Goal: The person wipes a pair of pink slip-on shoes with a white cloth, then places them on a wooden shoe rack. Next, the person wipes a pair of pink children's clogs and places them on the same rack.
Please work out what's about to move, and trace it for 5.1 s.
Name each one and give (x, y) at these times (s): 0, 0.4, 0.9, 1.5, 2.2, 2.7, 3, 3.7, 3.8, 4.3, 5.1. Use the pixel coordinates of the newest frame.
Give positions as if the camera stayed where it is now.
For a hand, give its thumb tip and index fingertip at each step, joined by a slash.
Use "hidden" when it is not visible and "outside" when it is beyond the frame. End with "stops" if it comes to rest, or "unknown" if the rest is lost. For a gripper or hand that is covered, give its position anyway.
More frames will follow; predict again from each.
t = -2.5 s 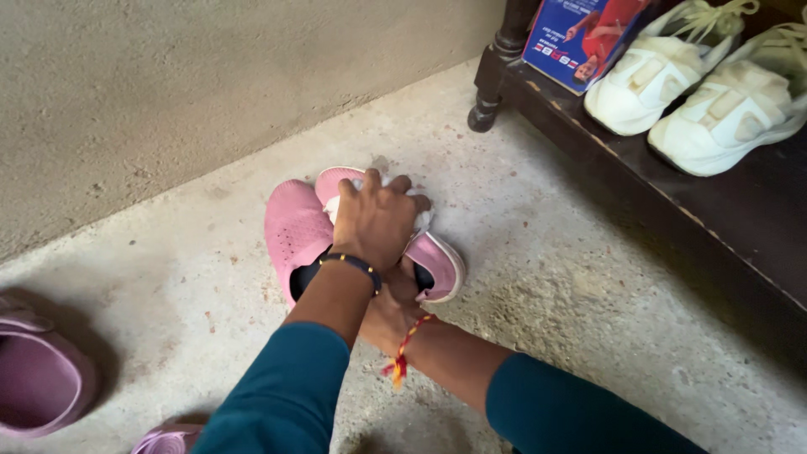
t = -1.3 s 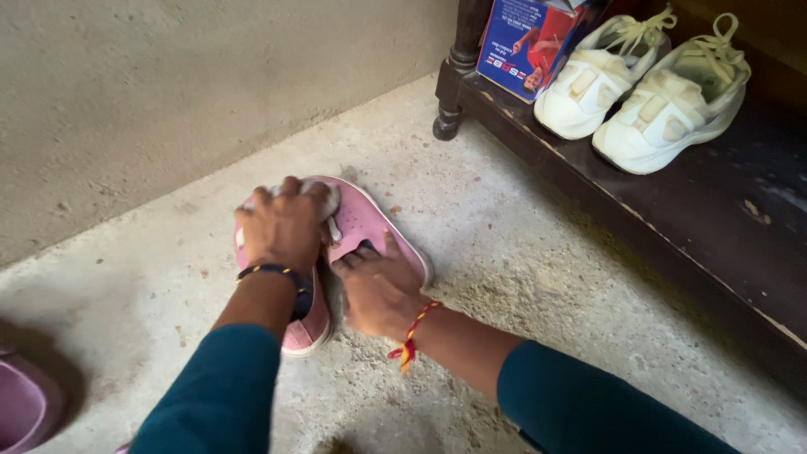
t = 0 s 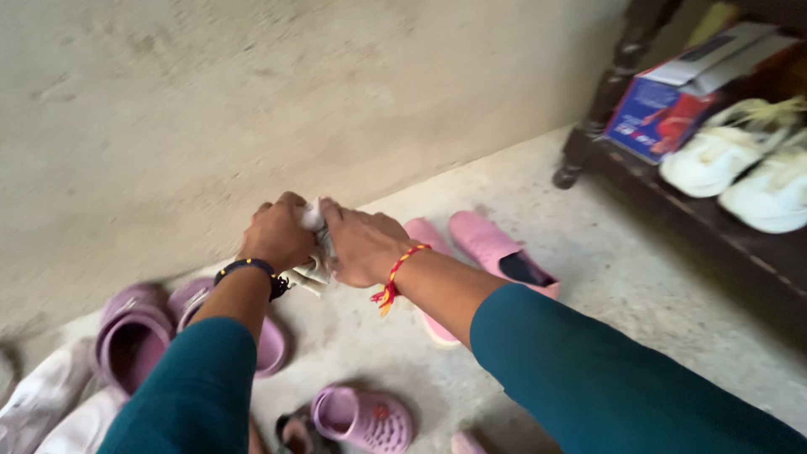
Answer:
white cloth: (311, 240) (256, 329) (232, 338) (232, 338) (232, 338) (232, 338) (232, 338) hidden hidden hidden hidden
pink slip-on shoe: (431, 271) (431, 271) (431, 271) (442, 290) (437, 274) (453, 242) (503, 203) outside outside outside outside
pink slip-on shoe: (502, 255) (502, 255) (502, 255) (495, 250) (506, 256) (506, 254) (562, 227) outside outside outside outside
left hand: (311, 247)/(299, 205) (258, 317)/(236, 283) (310, 300)/(292, 262) (438, 277)/(422, 248) (477, 299)/(468, 293) (471, 257)/(465, 256) (522, 236)/(519, 226) outside outside outside outside
right hand: (336, 264)/(330, 201) (279, 355)/(264, 292) (317, 321)/(305, 255) (472, 293)/(467, 250) (511, 293)/(512, 289) (505, 261)/(500, 261) (547, 239)/(547, 236) outside outside outside outside

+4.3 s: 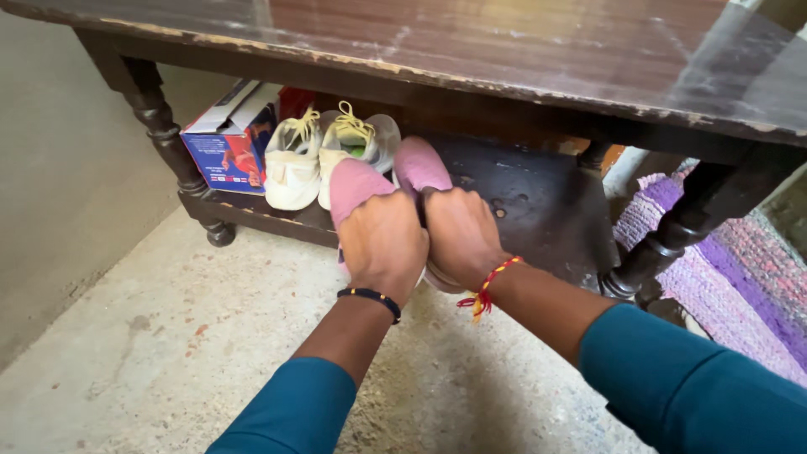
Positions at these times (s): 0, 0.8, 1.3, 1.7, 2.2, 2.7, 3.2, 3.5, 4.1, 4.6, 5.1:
pink slip-on shoe: (362, 202) (393, 186) (399, 184) (419, 168) (429, 160) (419, 158) (419, 158) (419, 158) (423, 153) (428, 162) (416, 167)
pink slip-on shoe: (426, 187) (449, 188) (449, 186) (467, 173) (475, 166) (465, 168) (465, 168) (465, 168) (465, 168) (475, 168) (459, 173)
white sneaker with yellow laces: (294, 161) (294, 161) (294, 161) (294, 161) (294, 161) (298, 159) (302, 146) (305, 144) (308, 156) stops
white sneaker with yellow laces: (353, 145) (353, 145) (353, 145) (353, 145) (353, 145) (364, 155) (364, 144) (366, 144) (366, 152) (367, 158) (367, 158)
left hand: (409, 227)/(404, 228) (412, 218)/(417, 207) (395, 225)/(417, 197) (414, 201)/(436, 182) (436, 188)/(449, 168) (345, 177)/(331, 137) (297, 177)/(295, 136) (296, 176)/(295, 135) (379, 185)/(377, 142) (410, 188)/(411, 148) (333, 205)/(334, 154)
right hand: (427, 230)/(434, 216) (433, 278)/(420, 179) (439, 245)/(423, 184) (469, 232)/(451, 177) (468, 206)/(457, 161) (368, 200)/(361, 140) (347, 182)/(321, 142) (343, 183)/(318, 139) (393, 190)/(387, 143) (418, 213)/(423, 155) (341, 220)/(341, 154)

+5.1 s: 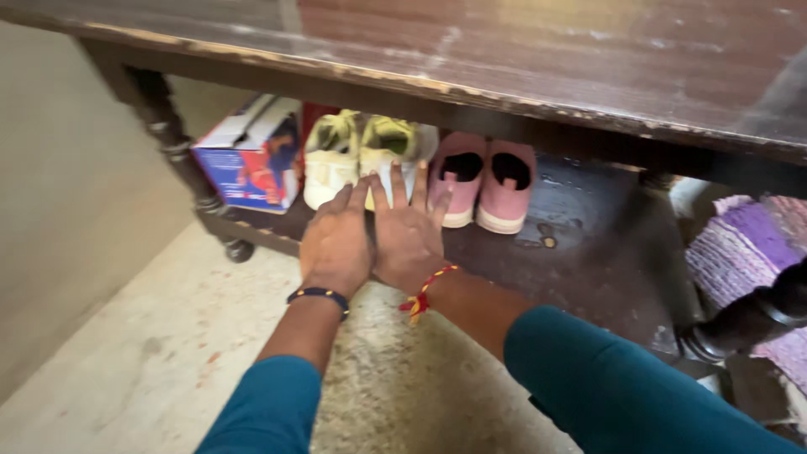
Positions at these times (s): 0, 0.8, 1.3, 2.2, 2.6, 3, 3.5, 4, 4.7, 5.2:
left hand: (363, 227)/(366, 171) outside outside outside outside outside outside outside outside outside
right hand: (372, 245)/(374, 170) outside outside outside outside outside outside outside outside outside

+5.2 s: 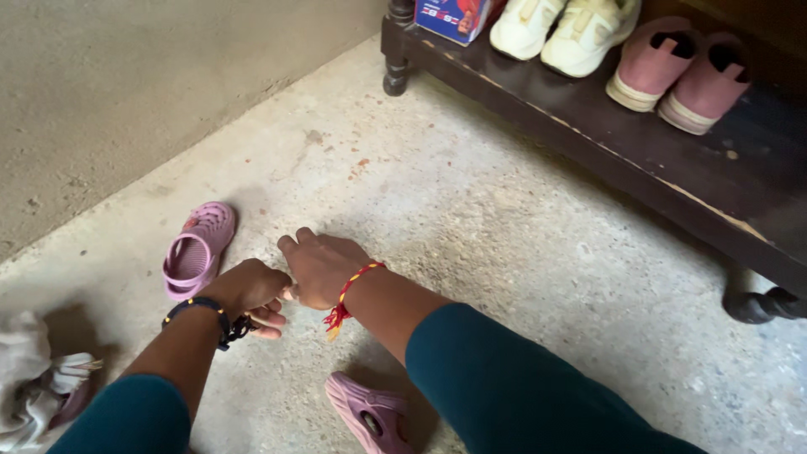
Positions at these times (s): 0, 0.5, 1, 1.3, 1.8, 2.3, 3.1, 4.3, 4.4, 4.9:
white cloth: (28, 381) (28, 381) (28, 381) (28, 381) (28, 381) (28, 381) outside (222, 242) (227, 240) (311, 211)
pink child's clog: (368, 414) (368, 414) (368, 414) (384, 429) (381, 379) (312, 231) (254, 245) (256, 234) (273, 229) (336, 232)
left hand: (295, 288)/(290, 298) (316, 306)/(307, 324) (331, 355)/(326, 379) (349, 356)/(341, 379) (323, 315)/(330, 328) (267, 273)/(277, 287) (96, 336)/(44, 307) (165, 228)/(152, 196) (175, 227)/(157, 191) (276, 188)/(265, 161)
right hand: (291, 297)/(293, 252) (316, 318)/(324, 273) (334, 389)/(348, 343) (363, 406)/(357, 356) (354, 360)/(341, 333) (291, 271)/(289, 275) (156, 336)/(115, 310) (237, 272)/(259, 249) (252, 274)/(276, 246) (326, 264)/(340, 257)

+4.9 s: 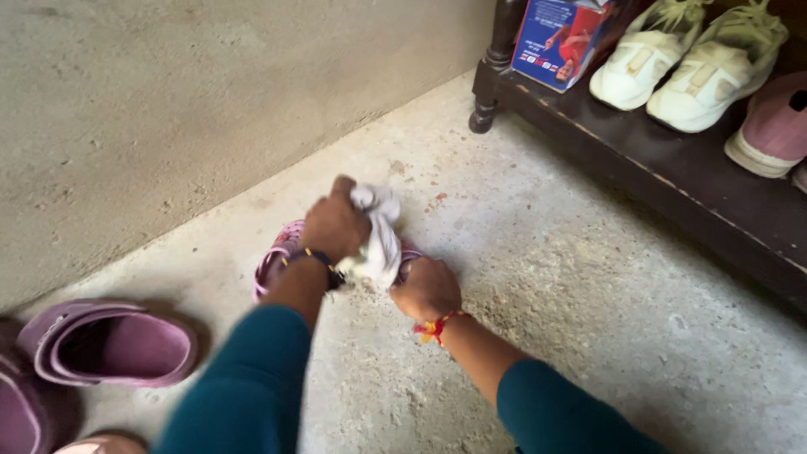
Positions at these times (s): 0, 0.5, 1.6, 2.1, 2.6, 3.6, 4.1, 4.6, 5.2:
white cloth: (376, 233) (396, 238) (406, 235) (409, 257) (406, 232) (403, 230) (387, 270) (406, 250) (393, 221)
left hand: (359, 215)/(351, 187) (395, 250)/(396, 229) (398, 246)/(395, 228) (400, 242)/(388, 231) (383, 240)/(385, 219) (404, 238)/(394, 228) (391, 247)/(380, 248) (393, 246)/(388, 231) (384, 228)/(384, 201)
right hand: (393, 291)/(406, 285) (391, 275)/(382, 262) (411, 244)/(399, 255) (414, 238)/(393, 244) (411, 238)/(398, 248) (421, 233)/(398, 242) (421, 232)/(394, 242) (421, 233)/(397, 241) (426, 227)/(408, 252)

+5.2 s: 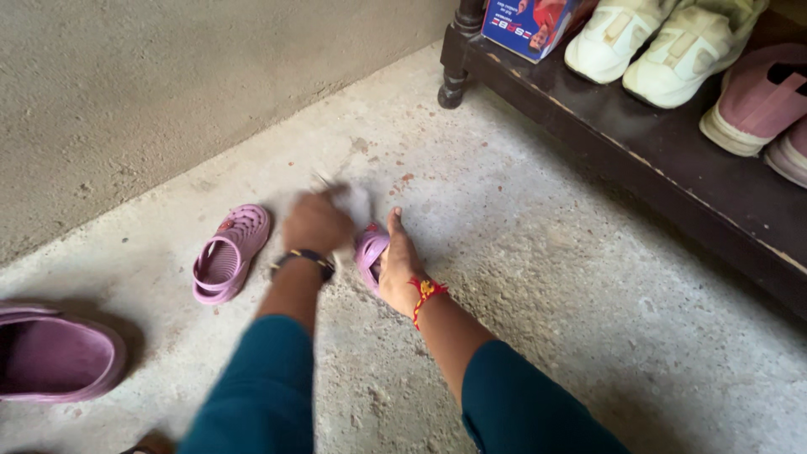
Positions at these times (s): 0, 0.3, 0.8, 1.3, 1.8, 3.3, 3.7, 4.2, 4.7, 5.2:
white cloth: (347, 208) (365, 218) (354, 214) (371, 225) (326, 235) outside (314, 98) (268, 106) (236, 62) (330, 135)
pink child's clog: (372, 257) (376, 258) (370, 248) (378, 256) (397, 272) outside (306, 0) (260, 16) (305, 26) (312, 22)
left hand: (348, 213)/(349, 183) (365, 241)/(378, 217) (344, 231)/(358, 192) (364, 222)/(380, 214) (388, 234)/(389, 230) outside (290, 83)/(267, 45) (241, 79)/(205, 56) (191, 22)/outside (311, 97)/(293, 73)
right hand: (398, 211)/(381, 237) (396, 206)/(378, 226) (342, 272)/(347, 269) (347, 282)/(347, 268) (341, 289)/(338, 253) outside outside outside outside/(288, 1) outside/(311, 10)

